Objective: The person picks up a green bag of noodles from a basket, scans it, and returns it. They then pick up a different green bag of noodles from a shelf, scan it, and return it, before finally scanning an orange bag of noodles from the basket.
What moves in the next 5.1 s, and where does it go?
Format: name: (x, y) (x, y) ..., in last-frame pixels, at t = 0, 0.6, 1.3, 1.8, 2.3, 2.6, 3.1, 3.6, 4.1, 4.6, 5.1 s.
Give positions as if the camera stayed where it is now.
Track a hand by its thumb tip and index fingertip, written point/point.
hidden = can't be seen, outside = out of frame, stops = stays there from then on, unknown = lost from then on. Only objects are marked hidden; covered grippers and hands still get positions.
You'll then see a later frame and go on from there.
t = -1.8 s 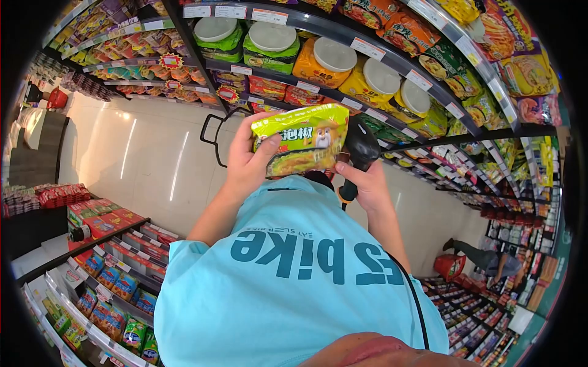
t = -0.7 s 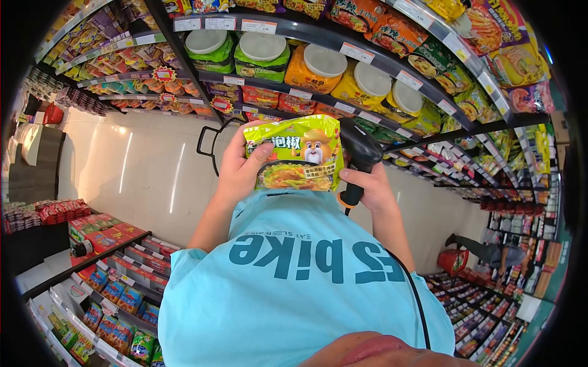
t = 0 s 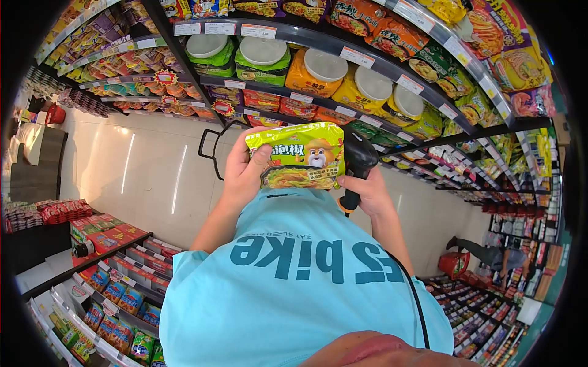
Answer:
green noodle bag: (297, 156) (307, 160) (319, 163) (311, 159) (310, 160) (308, 162) (311, 169) (337, 155) (411, 147) (443, 153) (442, 148)
black barcode scanner: (358, 160) (370, 155) (381, 150) (376, 148) (377, 145) (375, 143) (360, 139) (392, 143) (433, 149) (446, 164) (459, 192)
left hand: (267, 147)/(269, 130) (257, 147)/(267, 136) (265, 161)/(272, 153) (261, 159)/(270, 144) (253, 156)/(257, 136) (249, 162)/(257, 153) (293, 181)/(301, 155) (313, 162)/(319, 139) (384, 149)/(381, 147) (427, 153)/(433, 158) (437, 156)/(434, 150)
right hand: (340, 179)/(341, 149) (358, 175)/(358, 149) (368, 176)/(371, 144) (364, 174)/(365, 141) (364, 171)/(366, 140) (361, 172)/(363, 139) (349, 174)/(346, 146) (374, 172)/(377, 149) (420, 164)/(421, 153) (443, 179)/(445, 166) (459, 209)/(456, 198)

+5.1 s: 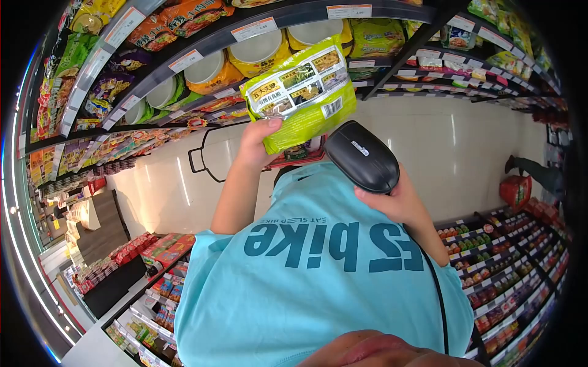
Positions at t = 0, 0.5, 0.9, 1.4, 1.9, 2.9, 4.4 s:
green noodle bag: (300, 95) (301, 93) (293, 90) (298, 91) (342, 116) (362, 106) outside
black barcode scanner: (362, 158) (381, 150) (385, 147) (392, 140) (415, 132) (392, 112) (432, 127)
left hand: (272, 123)/(294, 103) (280, 127)/(291, 96) (274, 126)/(284, 92) (283, 119)/(292, 94) (306, 135)/(333, 109) (372, 149)/(348, 90) outside
right hand: (358, 195)/(355, 172) (376, 187)/(371, 164) (381, 184)/(375, 160) (385, 180)/(378, 145) (414, 169)/(396, 126) (386, 137)/(381, 119) (426, 149)/(414, 132)

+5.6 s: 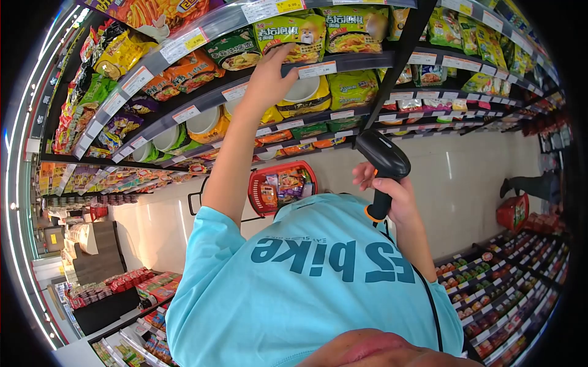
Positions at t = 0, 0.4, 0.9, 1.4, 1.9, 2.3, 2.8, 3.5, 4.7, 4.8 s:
black barcode scanner: (384, 165) (385, 165) (367, 162) (323, 174) (290, 198) (278, 206) (297, 202) (295, 204) (210, 204) (201, 201)
orange noodle bag: (268, 195) (268, 195) (268, 195) (268, 195) (268, 195) (268, 195) (268, 195) (274, 194) (198, 198) (188, 198)
left hand: (296, 70)/(291, 42) (304, 78)/(302, 59) (262, 183)/(266, 187) (248, 221)/(250, 224) (230, 234)/(234, 237) (231, 229)/(234, 234) (268, 206)/(270, 208) (275, 196)/(277, 200) (193, 202)/(198, 196) (183, 202)/(189, 194)
right hand: (379, 184)/(369, 173) (379, 183)/(371, 172) (366, 179)/(356, 168) (321, 172)/(318, 176) (287, 195)/(287, 200) (276, 205)/(277, 209) (295, 202)/(297, 206) (293, 206)/(296, 208) (208, 213)/(212, 210) (199, 213)/(204, 208)

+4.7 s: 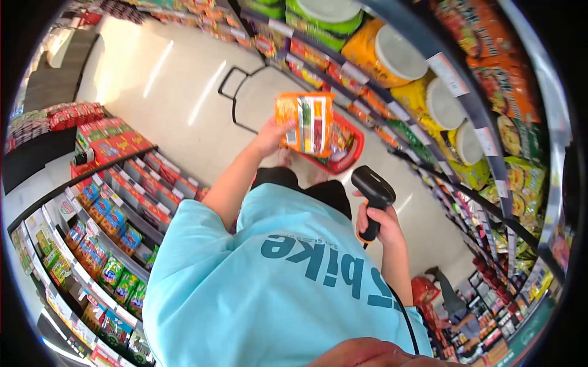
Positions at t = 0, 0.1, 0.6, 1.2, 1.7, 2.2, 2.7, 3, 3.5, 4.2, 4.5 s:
black barcode scanner: (373, 195) (392, 207) (435, 257) (431, 270) (425, 260) (402, 249) (400, 238) (399, 238) (416, 259) (414, 257) (412, 266)
orange noodle bag: (305, 123) (315, 127) (341, 155) (358, 187) (326, 207) (320, 177) (318, 177) (313, 177) (310, 176) (312, 195) (306, 204)
left hand: (293, 121)/(299, 113) (302, 126)/(309, 116) (324, 186)/(340, 147) (296, 236)/(324, 190) (286, 252)/(315, 212) (284, 237)/(307, 198) (279, 245)/(296, 208) (273, 251)/(288, 211) (258, 242)/(281, 197) (266, 255)/(285, 213) (255, 260)/(279, 220)
right hand: (371, 212)/(357, 194) (384, 225)/(372, 202) (406, 267)/(418, 241) (403, 271)/(420, 246) (386, 261)/(401, 240) (353, 258)/(376, 226) (352, 238)/(370, 224) (354, 237)/(377, 227) (371, 255)/(394, 238) (367, 252)/(388, 236) (358, 263)/(384, 247)

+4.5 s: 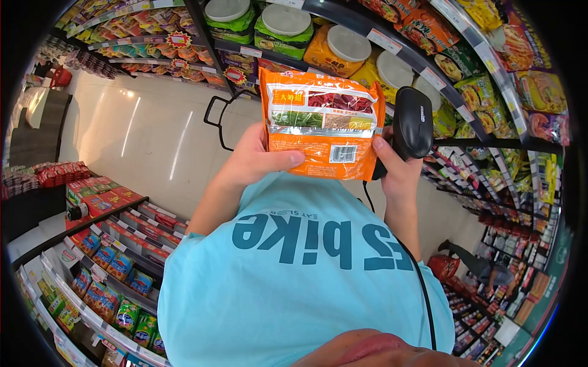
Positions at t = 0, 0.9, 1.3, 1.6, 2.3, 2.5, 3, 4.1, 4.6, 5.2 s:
black barcode scanner: (412, 127) (416, 127) (424, 125) (425, 125) (426, 128) (421, 135) (359, 150) (335, 154) (351, 148) (398, 144)
orange noodle bag: (322, 125) (328, 134) (334, 143) (337, 150) (327, 145) (303, 112) (273, 92) (262, 98) (267, 96) (311, 101)
left hand: (301, 158)/(309, 126) (306, 169)/(314, 136) (311, 179)/(320, 145) (304, 187)/(317, 150) (296, 174)/(307, 138) (291, 142)/(293, 119) (274, 121)/(273, 104) (266, 124)/(264, 111) (269, 124)/(268, 110) (303, 128)/(302, 110)
right hand: (376, 144)/(387, 126) (385, 140)/(394, 123) (394, 135)/(402, 120) (401, 140)/(409, 120) (407, 143)/(409, 126) (410, 148)/(405, 131) (356, 179)/(342, 161) (329, 189)/(314, 153) (341, 184)/(328, 155) (380, 165)/(378, 142)

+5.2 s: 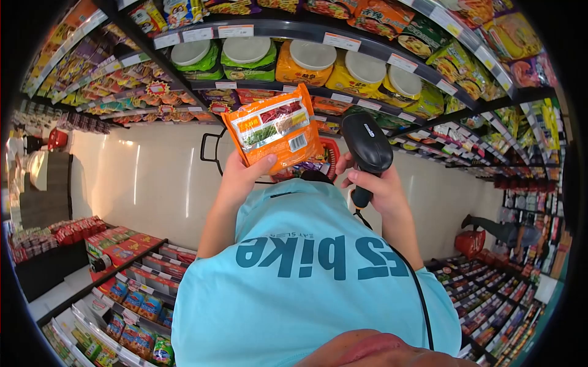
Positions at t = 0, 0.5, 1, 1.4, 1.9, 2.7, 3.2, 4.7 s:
black barcode scanner: (367, 149) (406, 141) (421, 134) (436, 132) (441, 134) (462, 150) (464, 154) (382, 175)
orange noodle bag: (275, 129) (348, 184) (375, 177) (400, 158) (410, 150) (405, 35) (383, 23) hidden
left hand: (273, 157)/(271, 139) (313, 149)/(342, 158) (372, 155)/(381, 166) (387, 132)/(397, 144) (409, 164)/(399, 153) (400, 47)/(394, 36) (378, 30)/(363, 14) (291, 196)/(289, 198)
right hand: (351, 175)/(347, 151) (388, 166)/(389, 135) (408, 148)/(404, 136) (425, 139)/(424, 131) (434, 138)/(432, 132) (458, 151)/(454, 146) (460, 157)/(456, 150) (380, 174)/(378, 178)

